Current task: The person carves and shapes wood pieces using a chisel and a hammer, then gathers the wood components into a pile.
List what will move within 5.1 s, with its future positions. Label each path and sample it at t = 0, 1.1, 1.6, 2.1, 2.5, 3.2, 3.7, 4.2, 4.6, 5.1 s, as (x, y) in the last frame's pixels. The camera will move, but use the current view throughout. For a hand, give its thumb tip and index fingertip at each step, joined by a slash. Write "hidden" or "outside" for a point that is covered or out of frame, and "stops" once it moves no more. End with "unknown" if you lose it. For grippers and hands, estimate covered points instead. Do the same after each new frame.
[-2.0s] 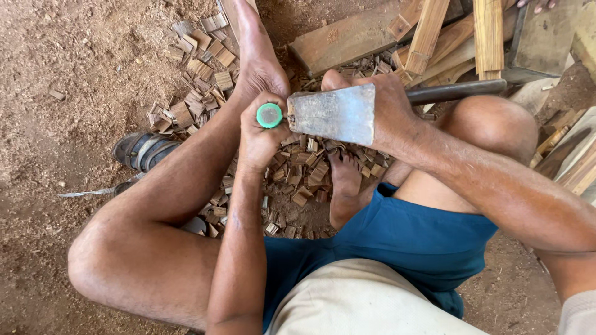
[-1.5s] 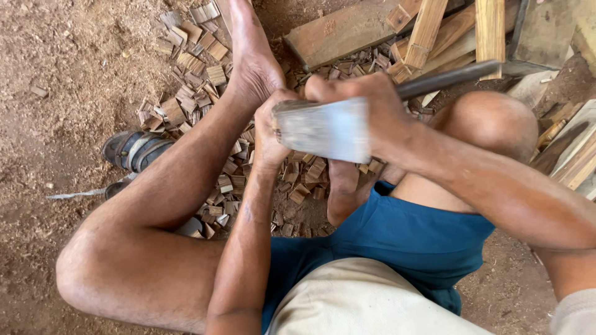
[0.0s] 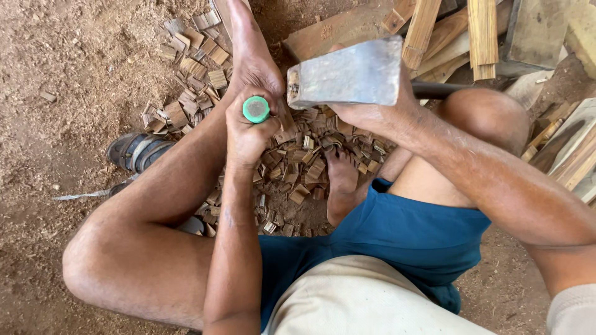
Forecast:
green-handled chisel: (256, 111) hidden hidden (268, 118) (258, 158) (266, 156) (215, 131) stops
adze-shaped metal hammer with dark handle: (359, 79) (321, 120) (320, 126) (353, 109) (427, 81) (429, 102) (422, 86) (433, 78) (444, 86) (428, 104)
light wooden slat with tenon ends: (224, 20) (224, 20) (224, 20) (224, 20) (224, 20) (224, 20) (245, 55) (230, 39) (220, 49) (205, 53)
left hand: (275, 122)/(274, 108) (307, 117)/(299, 108) (305, 120)/(297, 111) (282, 123)/(280, 111) (267, 119)/(251, 109) (269, 130)/(247, 111) (275, 122)/(258, 118) (275, 128)/(239, 95) (241, 98)/(230, 94) (197, 83)/(223, 60)
right hand: (326, 91)/(322, 71) (303, 116)/(322, 94) (298, 120)/(318, 104) (305, 117)/(323, 102) (363, 93)/(372, 92) (375, 93)/(380, 91) (371, 76)/(374, 78) (393, 64)/(400, 63) (409, 71)/(418, 68) (392, 86)/(400, 82)

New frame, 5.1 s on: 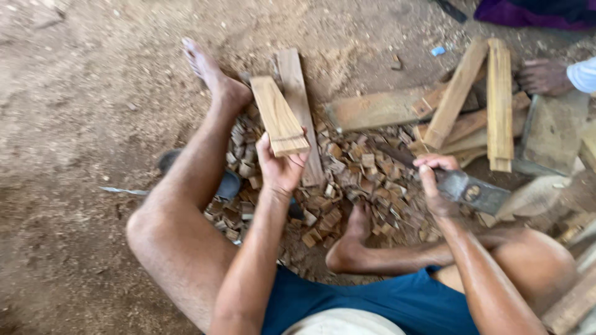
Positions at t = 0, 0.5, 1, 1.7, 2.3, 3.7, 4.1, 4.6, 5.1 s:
green-handled chisel: (267, 173) (267, 173) (267, 173) (267, 173) (278, 179) (407, 219) (373, 156) (381, 142) (372, 161)
adze-shaped metal hammer with dark handle: (456, 186) (464, 178) (465, 181) (451, 186) (460, 181) (447, 168) (501, 165) (526, 146) (501, 156)
light wooden slat with tenon ends: (278, 114) (271, 116) (273, 119) (296, 98) (302, 113) stops
left hand: (265, 134)/(287, 120) (260, 129)/(280, 109) (260, 126)/(289, 111) (314, 151)/(290, 131) (273, 166)/(252, 158) (359, 122)/(345, 108) (360, 138)/(358, 128) (360, 146)/(357, 114) (366, 179)/(362, 164)
right hand: (425, 166)/(433, 164) (432, 160)/(439, 159) (431, 162)/(438, 160) (416, 166)/(423, 164) (425, 163)/(430, 161) (408, 153)/(405, 156) (443, 149)/(440, 156) (456, 148)/(466, 151) (428, 160)/(439, 156)

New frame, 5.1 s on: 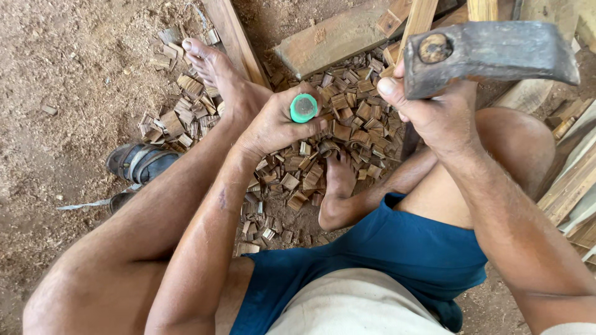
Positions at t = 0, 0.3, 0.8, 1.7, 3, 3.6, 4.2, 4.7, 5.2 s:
green-handled chisel: (304, 109) (302, 111) hidden hidden hidden (263, 108) hidden hidden hidden
adze-shaped metal hammer with dark handle: (470, 58) (454, 66) (352, 121) (307, 140) (315, 143) (337, 91) (319, 123) (311, 124) (309, 130)
left hand: (327, 125)/(319, 109) (314, 130)/(318, 112) (293, 132)/(267, 82) (283, 133)/(268, 97) (294, 149)/(295, 123) (292, 120)/(285, 98) (299, 137)/(287, 102) (299, 146)/(302, 124) (298, 148)/(300, 125)
right hand: (385, 85)/(398, 77) (369, 95)/(386, 73) (329, 122)/(333, 111) (302, 132)/(303, 122) (297, 135)/(307, 124) (315, 115)/(321, 97) (310, 126)/(311, 118) (293, 132)/(304, 116) (288, 135)/(299, 121)

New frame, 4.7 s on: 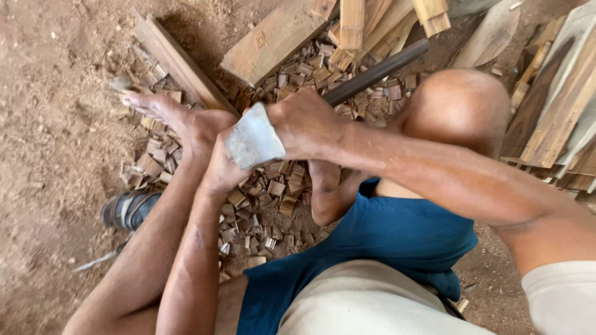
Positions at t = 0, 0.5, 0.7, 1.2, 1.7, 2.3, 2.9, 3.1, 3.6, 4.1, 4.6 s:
green-handled chisel: hidden hidden hidden hidden (240, 128) (266, 101) (225, 66) stops
adze-shaped metal hammer with dark handle: (268, 130) (270, 135) (274, 136) (273, 142) (304, 80) (384, 63) (357, 3) (361, 14) (316, 72) (351, 89) (355, 93)
light wooden slat with tenon ends: (194, 79) (194, 79) (194, 79) (194, 79) (194, 79) (194, 79) (203, 79) (196, 80) (182, 63) (192, 71) (195, 66)
left hand: (268, 152)/(265, 127) (269, 152)/(265, 128) (255, 142)/(259, 126) (266, 155)/(265, 134) (267, 131)/(262, 117) (268, 112)/(241, 86) (260, 151)/(247, 125) (264, 138)/(246, 118) (250, 125)/(219, 118) (246, 114)/(233, 120) (251, 118)/(238, 116)
right hand: (252, 144)/(259, 124) (250, 146)/(258, 128) (254, 146)/(265, 129) (248, 136)/(253, 124) (304, 92)/(296, 81) (318, 85)/(327, 68) (308, 48)/(317, 38) (309, 49)/(316, 32) (329, 78)/(322, 71) (360, 87)/(350, 79) (315, 153)/(330, 134)

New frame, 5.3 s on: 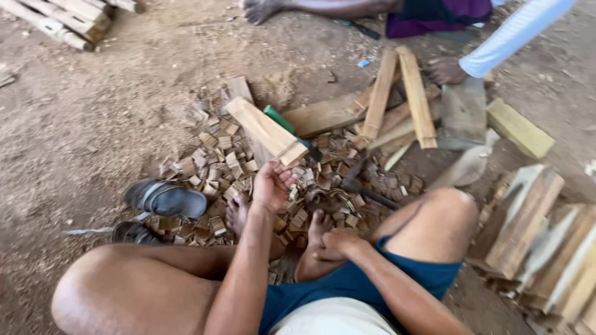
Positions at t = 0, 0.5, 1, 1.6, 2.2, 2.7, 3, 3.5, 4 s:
light wooden slat with tenon ends: (266, 130) (268, 135) (264, 177) (236, 156) (235, 150) (237, 153) (236, 156) (306, 139) (314, 147)
left hand: (273, 162)/(281, 161) (278, 166)/(283, 170) (235, 173)/(258, 160) (226, 141)/(226, 146) (232, 139)/(218, 146) (234, 142)/(218, 150) (237, 146)/(220, 152) (324, 161)/(299, 130) (331, 170)/(310, 137)
right hand: (314, 254)/(323, 243) (296, 158)/(294, 161) (304, 203)/(303, 204) (323, 189)/(313, 188) (323, 198)/(312, 190) (323, 200)/(313, 194) (326, 202)/(317, 197) (315, 192)/(319, 171) (320, 194)/(326, 173)

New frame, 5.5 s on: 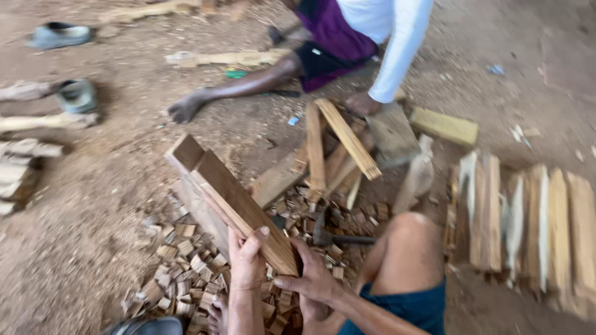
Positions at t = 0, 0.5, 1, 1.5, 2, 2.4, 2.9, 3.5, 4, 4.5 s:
light wooden slat with tenon ends: (235, 205) (492, 135) outside (565, 212) (588, 224) stops
brown grained wooden slat: (494, 212) (494, 212) (494, 212) (494, 212) (494, 212) (490, 193) (488, 206) (504, 202) (489, 217) hidden
left hand: (264, 230)/(245, 201) (306, 237)/(306, 193) (287, 284)/(295, 285) (291, 275)/(296, 281) (292, 276)/(299, 280) (283, 236)/(276, 228) (174, 271)/(177, 246) (171, 234)/(179, 199) (171, 261)/(189, 222) (161, 248)/(179, 218)
right hand: (277, 280)/(286, 238) (409, 219)/(418, 201) (559, 239)/(585, 241) (537, 263)/(563, 254) (477, 233)/(487, 226) (480, 229)/(490, 234) (479, 226)/(489, 239) (504, 237)/(489, 251) (500, 250)/(491, 259) unknown

